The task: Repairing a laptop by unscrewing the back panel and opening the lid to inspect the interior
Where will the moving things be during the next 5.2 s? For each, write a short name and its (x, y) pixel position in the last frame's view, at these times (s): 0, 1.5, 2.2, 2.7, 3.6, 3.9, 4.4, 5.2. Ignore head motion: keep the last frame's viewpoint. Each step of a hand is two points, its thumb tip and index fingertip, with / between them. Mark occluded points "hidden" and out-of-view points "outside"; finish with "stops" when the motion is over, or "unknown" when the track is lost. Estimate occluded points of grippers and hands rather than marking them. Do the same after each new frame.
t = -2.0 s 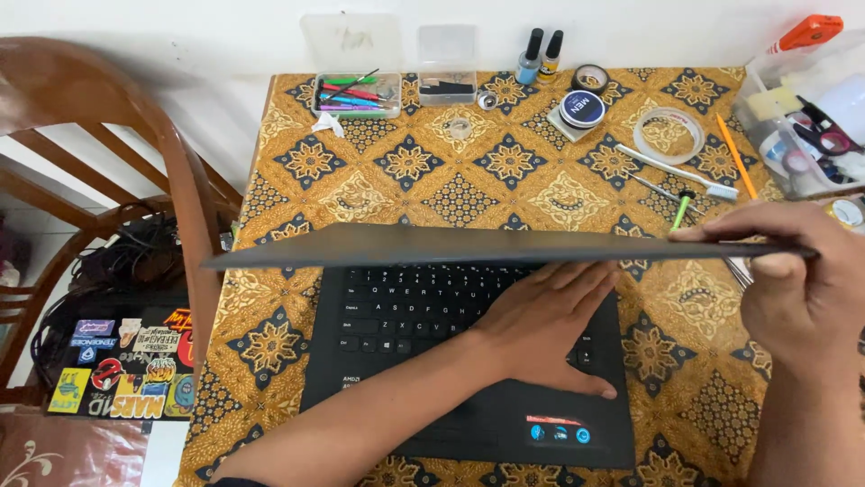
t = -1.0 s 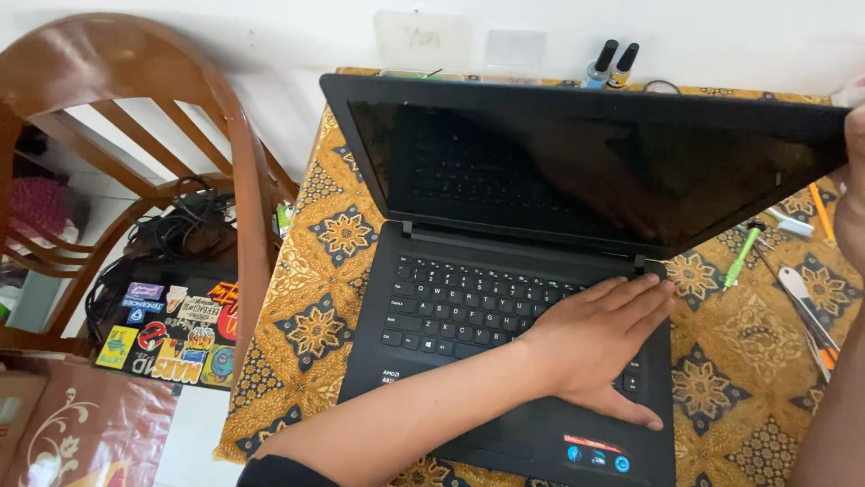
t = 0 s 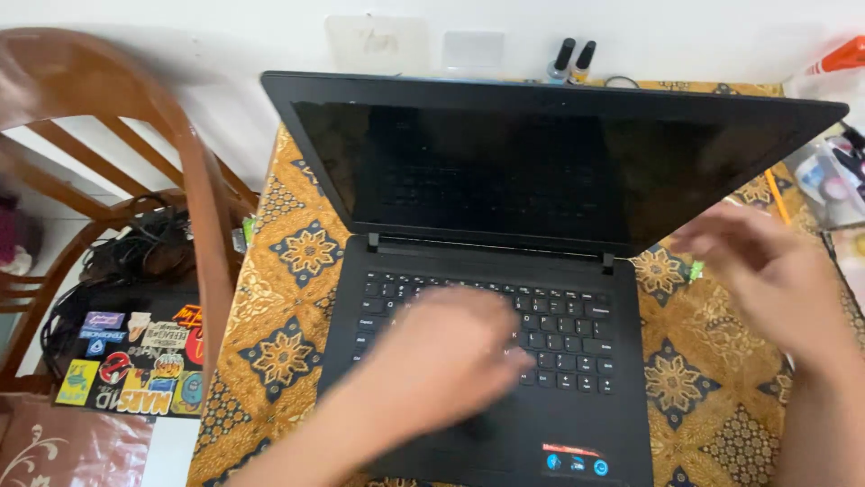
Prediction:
black laptop: (489, 264) (484, 269) (483, 277) (491, 233) (468, 232) (470, 229) (452, 220) (600, 49)
left hand: (510, 359)/(493, 335) (329, 239)/(335, 245) (337, 268)/(335, 258) (340, 249)/(337, 245) (334, 247)/(336, 243) (327, 247)/(327, 244) (344, 242)/(347, 244) (724, 256)/(649, 152)
right hand: (702, 234)/(689, 227) (654, 271)/(641, 272) (625, 286)/(632, 268) (669, 286)/(669, 235) (669, 305)/(675, 225) (651, 287)/(657, 226) (663, 321)/(675, 201) (672, 331)/(635, 195)

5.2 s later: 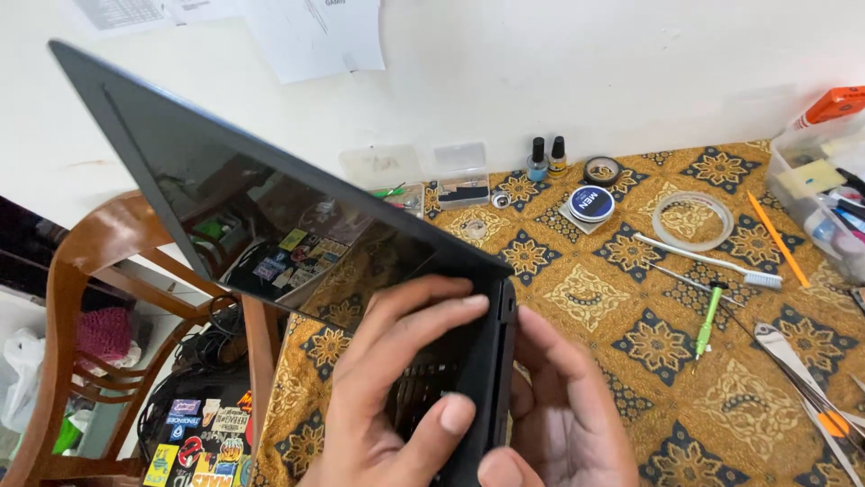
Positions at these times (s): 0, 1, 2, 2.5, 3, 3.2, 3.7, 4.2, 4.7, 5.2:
black laptop: (378, 271) (381, 257) (377, 272) (391, 277) (417, 281) (420, 280) (425, 280) (293, 269) (180, 297) (204, 300)
left hand: (460, 407)/(480, 301) (462, 369)/(480, 291) (463, 386)/(481, 304) (508, 383)/(511, 300) (534, 388)/(533, 308) (541, 390)/(543, 314) (527, 392)/(528, 313) (333, 372)/(372, 272) (217, 382)/(287, 271) (263, 401)/(328, 280)
right hand: (498, 449)/(520, 314) (507, 427)/(521, 314) (514, 365)/(514, 319) (546, 377)/(546, 334) (558, 427)/(553, 359) (563, 430)/(558, 365) (555, 467)/(546, 372) outside/(426, 325) outside/(364, 314) outside/(403, 310)

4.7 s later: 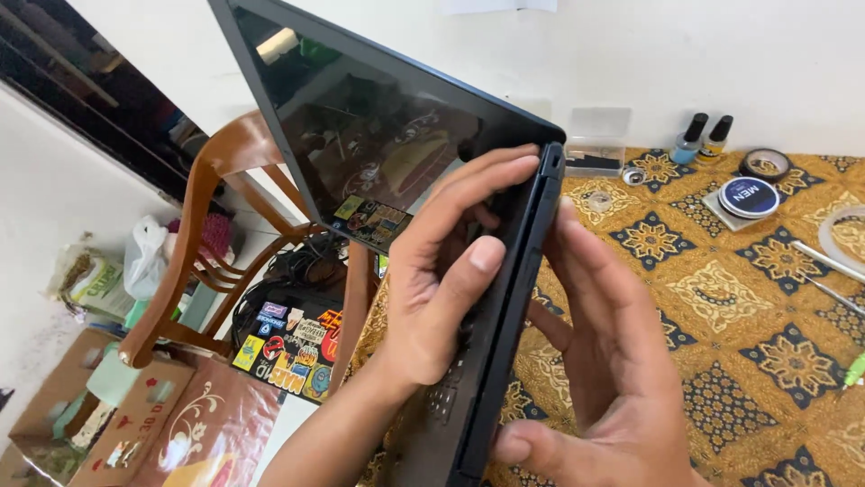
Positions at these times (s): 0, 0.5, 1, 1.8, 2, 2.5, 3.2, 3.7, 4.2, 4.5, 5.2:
black laptop: (439, 169) (454, 178) (564, 292) (567, 322) (566, 320) (563, 314) (569, 310) (599, 302) (638, 292) (639, 288) (586, 236)
left hand: (487, 247)/(529, 169) (532, 273)/(573, 185) (696, 353)/(724, 299) (439, 279)/(426, 292) (440, 269)/(419, 286) (439, 260)/(418, 287) (440, 246)/(413, 273) (475, 204)/(404, 226) (538, 186)/(434, 206) (564, 175)/(445, 190) (596, 150)/(512, 207)
right hand: (514, 444)/(574, 233) (565, 453)/(609, 240) (750, 422)/(755, 318) (720, 397)/(738, 391) (731, 391)/(743, 382) (790, 319)/(762, 332) (789, 309)/(763, 329) (812, 302)/(764, 324) (796, 303)/(740, 328) (757, 308)/(743, 314) (590, 353)/(566, 292)

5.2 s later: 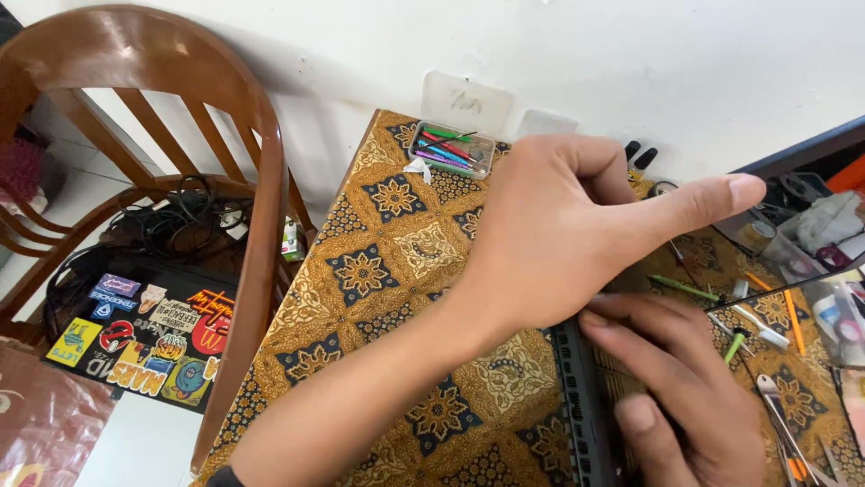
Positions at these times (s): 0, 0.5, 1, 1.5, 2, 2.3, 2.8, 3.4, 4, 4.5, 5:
black laptop: (662, 277) (659, 273) (602, 279) (567, 320) (556, 328) (555, 328) (548, 325) (556, 288) (530, 275) (518, 288) (520, 297)
left hand: (741, 189)/(586, 232) (627, 120)/(599, 213) (468, 152)/(493, 217) (418, 287)/(459, 273) (421, 390)/(415, 302) (418, 388)/(423, 299) (418, 322)/(443, 319) (417, 267)/(417, 260) (402, 243)/(391, 271) (396, 243)/(378, 267) (403, 241)/(381, 272)
right hand: (642, 407)/(586, 323) (606, 396)/(566, 323) (531, 404)/(514, 315) (701, 314)/(699, 301) (691, 311)/(690, 297) (693, 311)/(693, 301) (715, 320)/(729, 300) (745, 296)/(749, 283) (683, 255)/(692, 263) (674, 259)/(677, 262) (667, 260)/(676, 260)

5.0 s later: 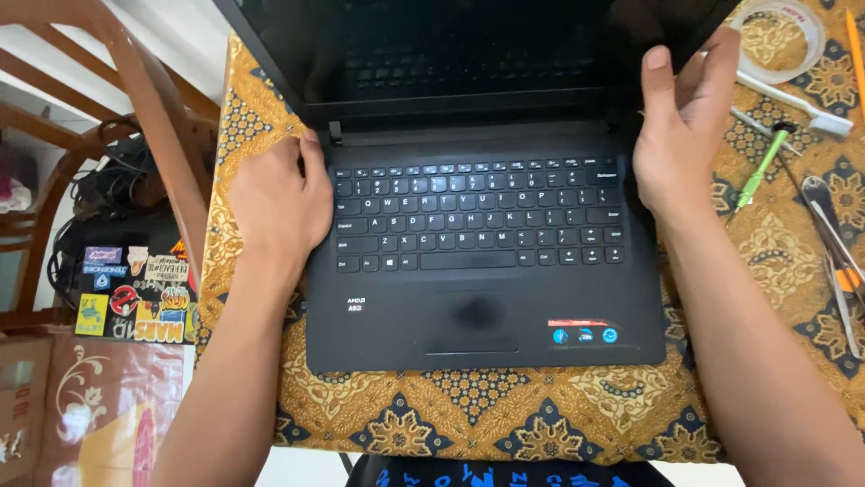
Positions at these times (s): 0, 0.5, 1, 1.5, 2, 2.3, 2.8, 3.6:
black laptop: (476, 162) (477, 168) (477, 168) (477, 168) (477, 168) (477, 168) (462, 198) (481, 210)
left hand: (308, 132)/(303, 178) (353, 188)/(322, 174) (472, 336)/(438, 234) (286, 291)/(265, 237) (288, 291)/(278, 252) (302, 207)/(288, 160) (373, 208)/(360, 163) (370, 203)/(358, 163)
right hand: (662, 50)/(679, 46) (592, 185)/(700, 87) (570, 325)/(599, 236) (626, 314)/(643, 221) (638, 294)/(639, 218) (640, 294)/(658, 205) (613, 311)/(667, 218) (637, 286)/(660, 226)

